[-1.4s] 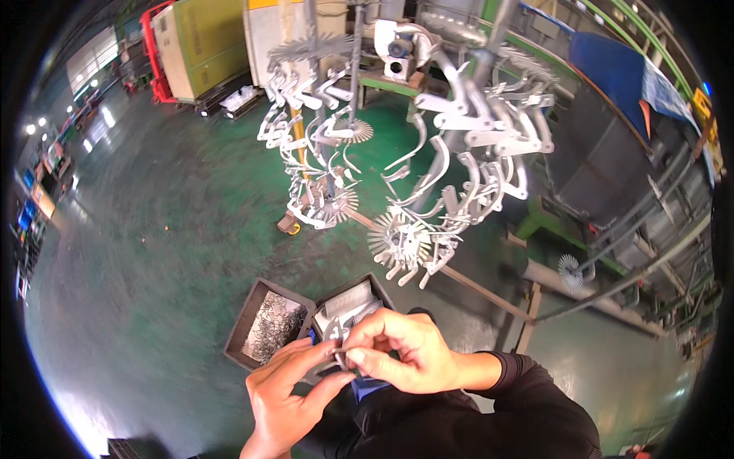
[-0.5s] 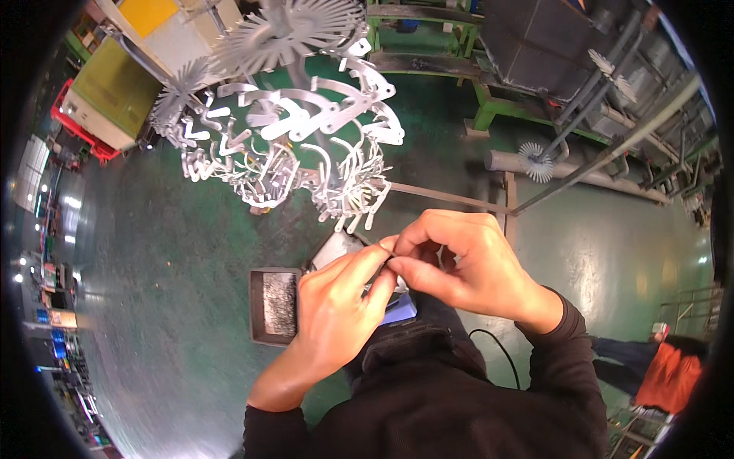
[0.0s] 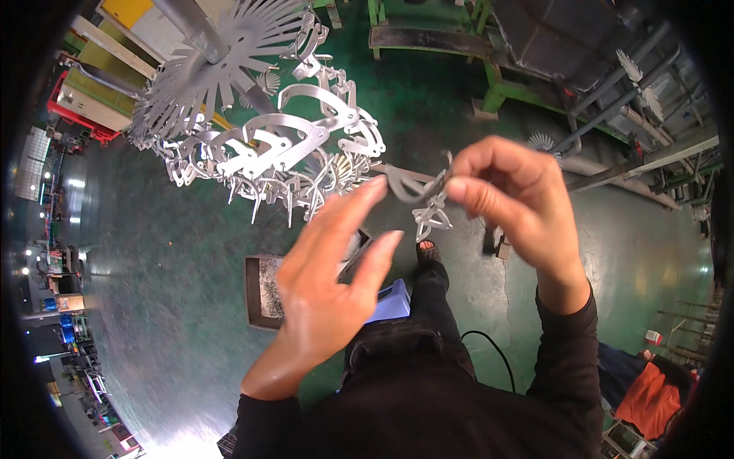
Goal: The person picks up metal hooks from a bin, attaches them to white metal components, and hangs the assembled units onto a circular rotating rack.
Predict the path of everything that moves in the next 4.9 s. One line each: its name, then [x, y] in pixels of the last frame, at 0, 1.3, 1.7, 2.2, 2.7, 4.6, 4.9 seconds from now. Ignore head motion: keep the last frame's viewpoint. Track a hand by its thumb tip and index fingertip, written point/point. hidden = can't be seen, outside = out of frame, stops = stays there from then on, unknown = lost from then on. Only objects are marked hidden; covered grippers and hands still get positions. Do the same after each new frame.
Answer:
chain of linked white metal brackets: [427, 201] [403, 17] outside [337, 6] [322, 24] hidden hidden
left hand: [387, 235]/[378, 189] [228, 404]/[217, 392] [166, 383]/[155, 369] [293, 134]/[249, 114] [308, 118]/[248, 94] [536, 6]/[526, 3] [618, 72]/[615, 50]
right hand: [453, 189]/[457, 185] outside outside outside [279, 16]/[279, 12] [376, 34]/[364, 16] [436, 150]/[425, 151]

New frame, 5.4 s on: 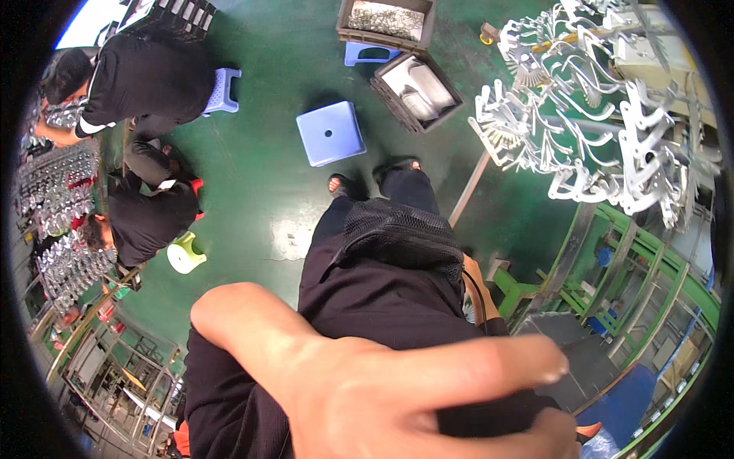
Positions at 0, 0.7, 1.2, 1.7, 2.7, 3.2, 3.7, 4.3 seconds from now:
blue plastic stool: [330, 133] [336, 121] [327, 147] [333, 130] [332, 108] stops
bunch of curved white metal brackets: hidden hidden [404, 98] [398, 99] [365, 51] outside stops
left hand: outside [340, 65]/[343, 55] [325, 124]/[332, 106] [316, 116]/[319, 109] [354, 64]/[366, 56] [336, 1]/outside outside outside
right hand: [450, 265]/[453, 255] [420, 204]/[421, 201] [405, 96]/[406, 97] [402, 104]/[400, 99] [357, 58]/[363, 58] [389, 28]/[390, 26] [394, 29]/[402, 19] [389, 30]/[389, 21]

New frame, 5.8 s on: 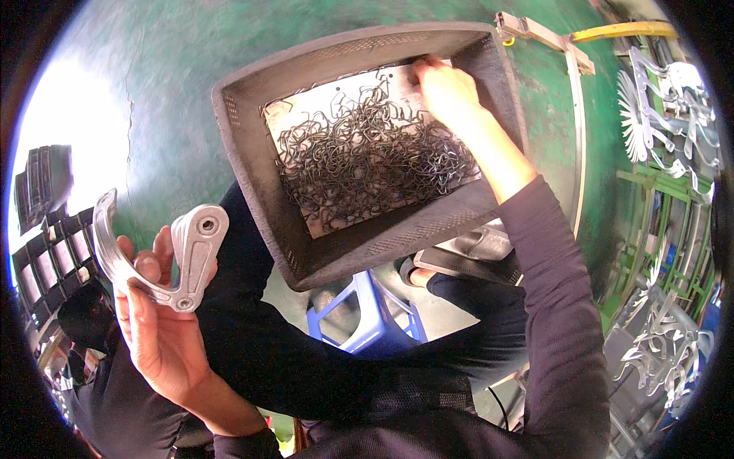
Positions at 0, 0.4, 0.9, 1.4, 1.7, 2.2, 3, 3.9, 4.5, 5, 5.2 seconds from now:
bunch of curved white metal brackets: [166, 270] [161, 276] [160, 274] [160, 275] [160, 268] [157, 270] [154, 261] [245, 274] [400, 388] [402, 398] [408, 428]
small metal wire hook: hidden hidden hidden hidden hidden hidden hidden [408, 144] [479, 400] [475, 414] [500, 431]
left hand: [126, 294]/[123, 236] [124, 304]/[119, 242] [119, 299]/[117, 242] [119, 295]/[117, 237] [119, 293]/[119, 232] [116, 305]/[115, 239] [114, 284]/[115, 226] [230, 298]/[237, 265] [401, 406]/[403, 386] [402, 413]/[402, 389] [384, 404]/[392, 380]
right hand: [413, 87]/[412, 75] [438, 107]/[434, 103] [410, 94]/[391, 86] [435, 94]/[419, 85] [403, 104]/[387, 94] [475, 149]/[476, 143] [460, 100]/[455, 97] [414, 141]/[410, 144] [498, 404]/[516, 373] [491, 416]/[520, 393] [501, 436]/[531, 422]

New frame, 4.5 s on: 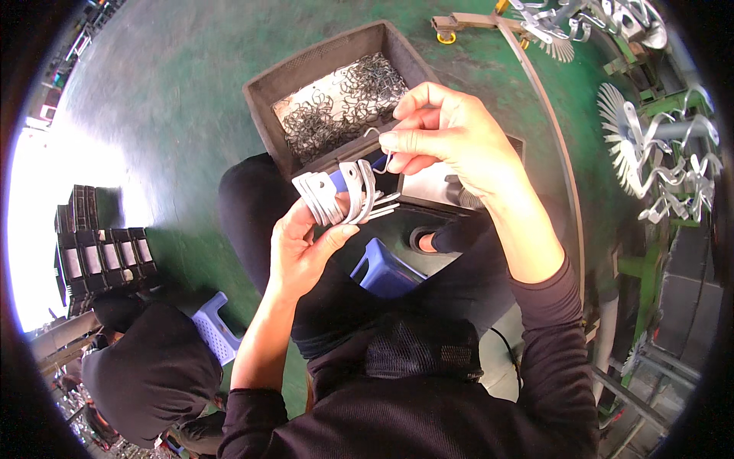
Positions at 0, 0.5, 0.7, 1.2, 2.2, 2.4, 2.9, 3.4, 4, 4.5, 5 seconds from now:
bunch of curved white metal brackets: [344, 197] [353, 218] [352, 232] [317, 192] [325, 201] [323, 200] [330, 200] [329, 200] [326, 201] [345, 235] [310, 213]
small metal wire hook: [380, 147] [401, 186] [434, 195] [406, 219] hidden hidden hidden hidden hidden hidden hidden
small metal wire hook: hidden hidden hidden hidden hidden hidden hidden hidden [365, 123] [360, 187] [393, 224]
left hand: [355, 231]/[349, 200] [361, 248]/[352, 209] [341, 233]/[345, 207] [325, 209]/[318, 174] [348, 226]/[339, 201] [345, 228]/[340, 207] [343, 225]/[338, 206] [342, 224]/[335, 205] [342, 225]/[337, 209] [360, 261]/[353, 241] [315, 221]/[313, 197]
right hand: [389, 136]/[399, 119] [412, 177]/[436, 156] [443, 209]/[475, 188] [415, 232]/[441, 222] [389, 221]/[400, 218] [400, 176]/[409, 163] [373, 94]/[365, 92] [373, 105]/[375, 101] [369, 117]/[371, 106] [366, 180]/[379, 167] [403, 234]/[427, 227]

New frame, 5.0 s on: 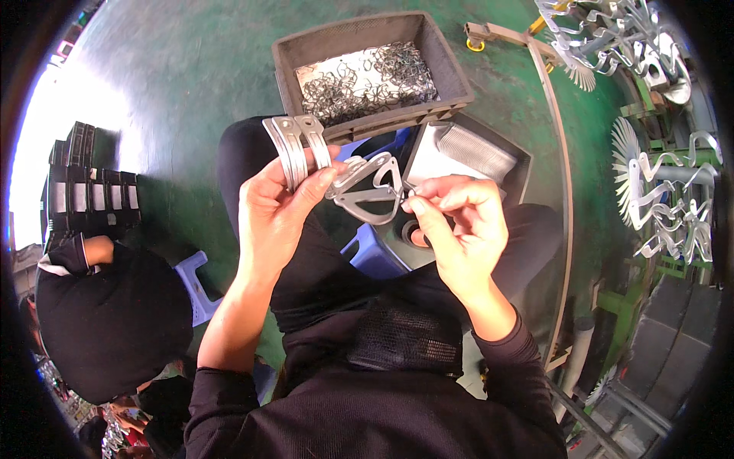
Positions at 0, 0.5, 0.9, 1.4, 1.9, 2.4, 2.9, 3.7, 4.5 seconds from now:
bunch of curved white metal brackets: [327, 166] [354, 169] [351, 170] [345, 168] [346, 167] [333, 162] [350, 203] [327, 151] [350, 151]
small metal wire hook: hidden hidden hidden hidden hidden [388, 80] [369, 162] [396, 181] hidden
left hand: [329, 175]/[330, 153] [371, 200]/[373, 181] [355, 198]/[358, 181] [351, 192]/[352, 175] [354, 192]/[353, 174] [341, 189]/[337, 175] [352, 230]/[349, 210] [323, 156]/[333, 129] [352, 182]/[349, 169]
right hand: [417, 205]/[443, 201] [408, 194]/[425, 183] [414, 86]/[408, 82] [383, 79]/[376, 76] [381, 90]/[383, 85] [391, 72]/[393, 67] [370, 155]/[381, 139] [408, 188]/[429, 189] [432, 125]/[439, 117]

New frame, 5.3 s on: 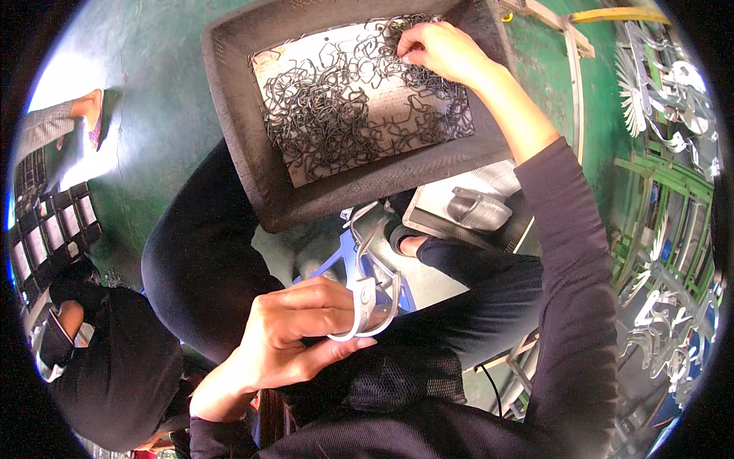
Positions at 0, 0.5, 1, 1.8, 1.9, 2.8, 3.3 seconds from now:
bunch of curved white metal brackets: [369, 293] [368, 296] [347, 310] [320, 435] [339, 446] [346, 403] [343, 412]
small metal wire hook: hidden hidden [443, 197] [424, 430] [417, 428] hidden hidden
left hand: [363, 347]/[366, 327] [363, 349]/[363, 330] [349, 341]/[348, 324] [288, 443]/[315, 390] outside/[343, 422] outside/[364, 440] outside/[374, 448]
right hand: [411, 59]/[407, 50] [384, 78]/[378, 74] [454, 198]/[468, 162] [436, 430]/[471, 427] [428, 426]/[459, 425] [425, 121]/[425, 112] [416, 99]/[421, 95]

